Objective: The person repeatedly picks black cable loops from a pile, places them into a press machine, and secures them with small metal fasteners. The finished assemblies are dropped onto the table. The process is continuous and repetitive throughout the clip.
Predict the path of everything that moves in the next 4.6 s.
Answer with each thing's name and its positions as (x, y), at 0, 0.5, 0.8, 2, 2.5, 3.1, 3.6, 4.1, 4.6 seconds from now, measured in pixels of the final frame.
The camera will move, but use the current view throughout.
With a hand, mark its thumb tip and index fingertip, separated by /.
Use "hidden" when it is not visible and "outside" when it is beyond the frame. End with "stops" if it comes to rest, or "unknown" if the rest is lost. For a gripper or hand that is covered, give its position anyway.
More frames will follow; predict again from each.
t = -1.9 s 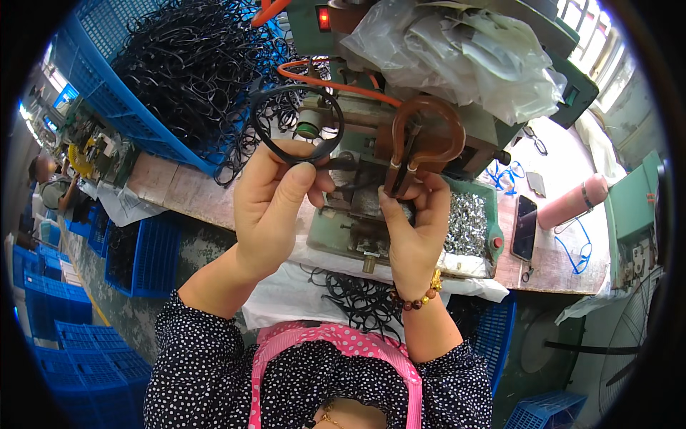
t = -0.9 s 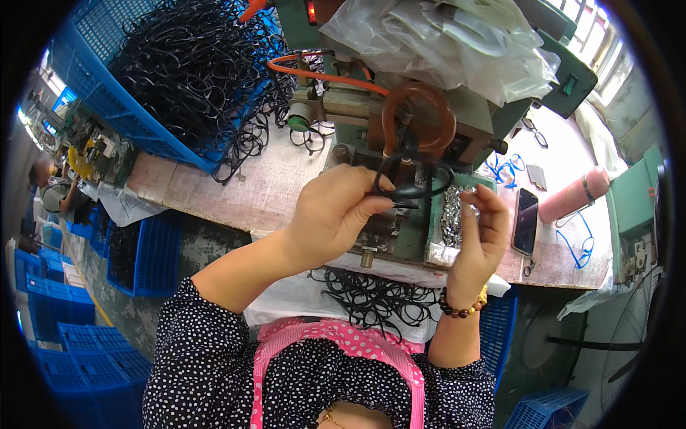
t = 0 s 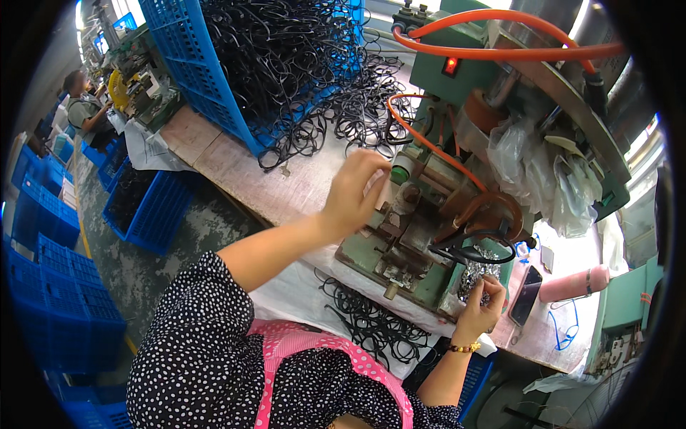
black eyeglass frame: hidden (355, 183) (340, 203) (387, 161) (451, 231) (452, 241) (473, 248) stops
black eyeglass frame: hidden hidden hidden hidden hidden hidden hidden (339, 190) (341, 205)
left hand: (384, 179)/(387, 168) (337, 215)/(341, 210) (333, 199)/(327, 192) (391, 173)/(398, 161) (440, 245)/(439, 234) (438, 257)/(438, 241) (388, 202)/(390, 188) (337, 223)/(337, 215) (339, 189)/(353, 186)
right hand: (480, 282)/(483, 286) (483, 285)/(485, 279) (482, 285)/(485, 279) (434, 243)/(466, 218) (507, 282)/(521, 270) (492, 292)/(499, 283) (479, 280)/(482, 281) (483, 286)/(485, 280) (485, 286)/(486, 283)

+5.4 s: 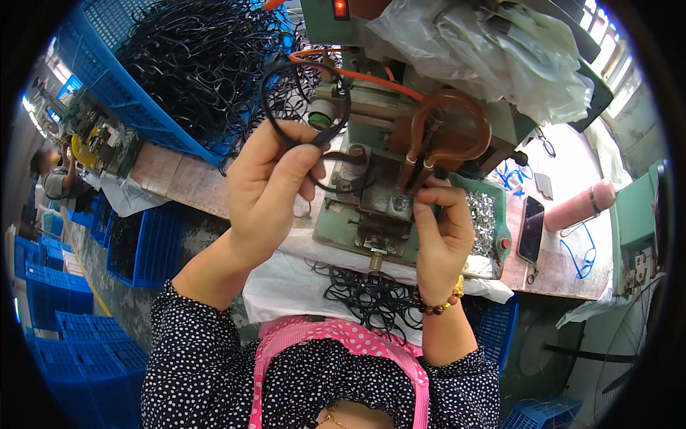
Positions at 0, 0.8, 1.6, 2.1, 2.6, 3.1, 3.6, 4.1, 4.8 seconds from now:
black eyeglass frame: (324, 137) (331, 126) (420, 184) (428, 198) (431, 192) (431, 192) (431, 192) (402, 224) hidden
black eyeglass frame: (296, 190) (296, 190) (296, 190) (296, 190) (295, 171) (294, 158) (268, 176) (348, 189) (310, 135)
left hand: (298, 144)/(311, 136) (315, 131)/(324, 118) (396, 206)/(392, 195) (409, 218)/(400, 202) (310, 154)/(314, 145) (281, 165)/(284, 159) (252, 176)/(266, 164) (320, 193)/(342, 179) (297, 141)/(318, 129)
right hand: (418, 205)/(422, 197) (400, 196)/(428, 167) (443, 211)/(452, 180) (478, 235)/(482, 224) (461, 232)/(466, 228) (475, 229)/(479, 227) (471, 228)/(472, 221) (459, 214)/(463, 206) (399, 200)/(432, 162)

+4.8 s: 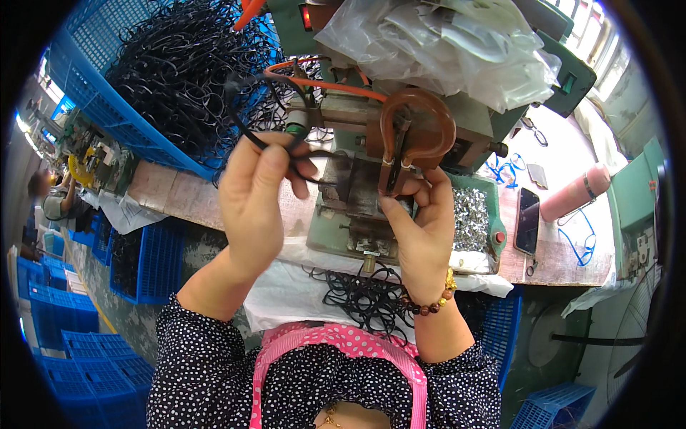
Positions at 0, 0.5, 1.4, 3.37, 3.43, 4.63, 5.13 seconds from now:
black eyeglass frame: (295, 145) (407, 183) (449, 193) hidden hidden hidden hidden
black eyeglass frame: hidden hidden hidden (306, 150) (325, 165) (448, 192) (448, 192)
left hand: (277, 152)/(297, 139) (385, 204)/(381, 195) (294, 155)/(296, 143) (282, 150)/(298, 138) (307, 173)/(320, 160) (301, 168)/(298, 159) (305, 220)/(302, 213)
right hand: (385, 202)/(417, 162) (504, 222)/(516, 204) (463, 220)/(470, 215) (388, 202)/(414, 162) (391, 202)/(416, 163) (467, 221)/(468, 216) (472, 222)/(472, 217)

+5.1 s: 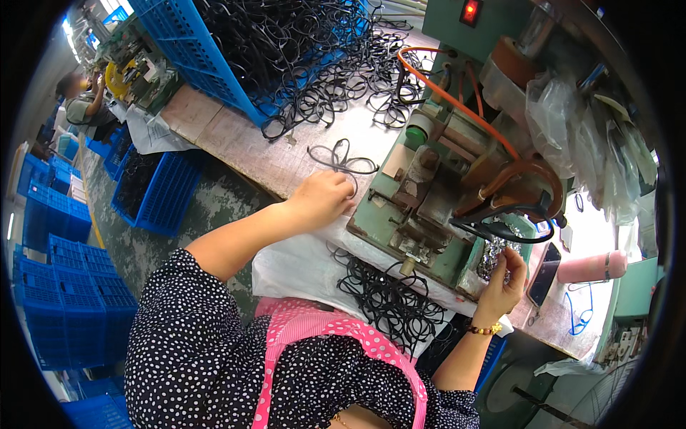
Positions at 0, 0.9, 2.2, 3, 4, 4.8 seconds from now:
black eyeglass frame: (504, 225) (478, 233) hidden hidden hidden hidden
black eyeglass frame: (336, 168) (438, 165) (481, 213) (524, 215) hidden hidden
left hand: (348, 199)/(348, 191) (409, 173)/(421, 169) (455, 220)/(453, 209) (478, 233)/(464, 214) (331, 308)/(330, 300) (330, 319)/(323, 312)
right hand: (504, 258)/(506, 253) (500, 229)/(512, 218) (481, 223)/(502, 193) (493, 251)/(505, 239) (503, 246)/(516, 242) (509, 247)/(513, 238)

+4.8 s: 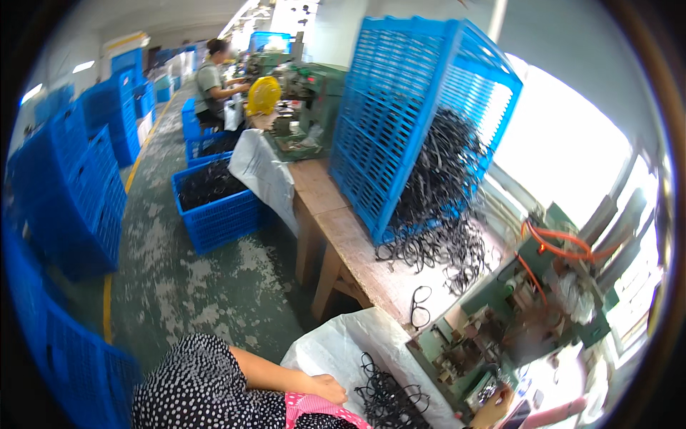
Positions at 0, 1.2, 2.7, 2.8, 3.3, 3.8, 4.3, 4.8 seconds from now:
black eyeglass frame: (420, 307) (414, 297) (410, 280) (425, 275) (510, 290) (511, 292) (511, 291) (514, 339)
left hand: (337, 405)/(332, 398) (412, 303)/(415, 293) (409, 275)/(404, 268) (424, 270)/(423, 269) (504, 288)/(507, 283) (504, 294)/(507, 290) (503, 290)/(506, 288) (498, 341)/(501, 337)
right hand: (499, 390)/(503, 386) (495, 394)/(504, 388) (496, 396)/(501, 389) (499, 391)/(505, 385) (488, 349)/(507, 342) (488, 348)/(507, 339) (492, 345)/(508, 338) (510, 374)/(522, 366)

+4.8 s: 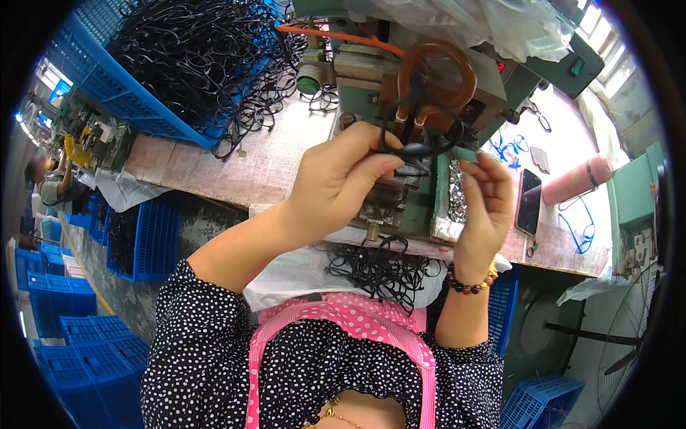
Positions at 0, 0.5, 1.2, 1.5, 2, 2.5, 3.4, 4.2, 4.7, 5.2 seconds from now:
black eyeglass frame: (418, 142) (420, 151) (441, 155) (441, 155) (441, 155) hidden hidden hidden hidden hidden
black eyeglass frame: hidden hidden hidden hidden (234, 137) (285, 164) (319, 90) (424, 149) (429, 158) (449, 149)
left hand: (389, 162)/(391, 152) (390, 175)/(391, 160) (352, 173)/(353, 147) (240, 143)/(234, 134) (254, 145)/(248, 145) (276, 165)/(279, 156) (304, 104)/(312, 90) (394, 170)/(394, 160) (400, 184)/(394, 163) (403, 175)/(397, 157)
right hand: (467, 180)/(480, 157) (470, 221)/(477, 213) (460, 174)/(464, 162) (478, 193)/(480, 190) (475, 202)/(475, 199) (471, 208)/(470, 202) (393, 169)/(417, 141) (456, 180)/(468, 157) (490, 200)/(493, 188) (467, 195)/(468, 191)

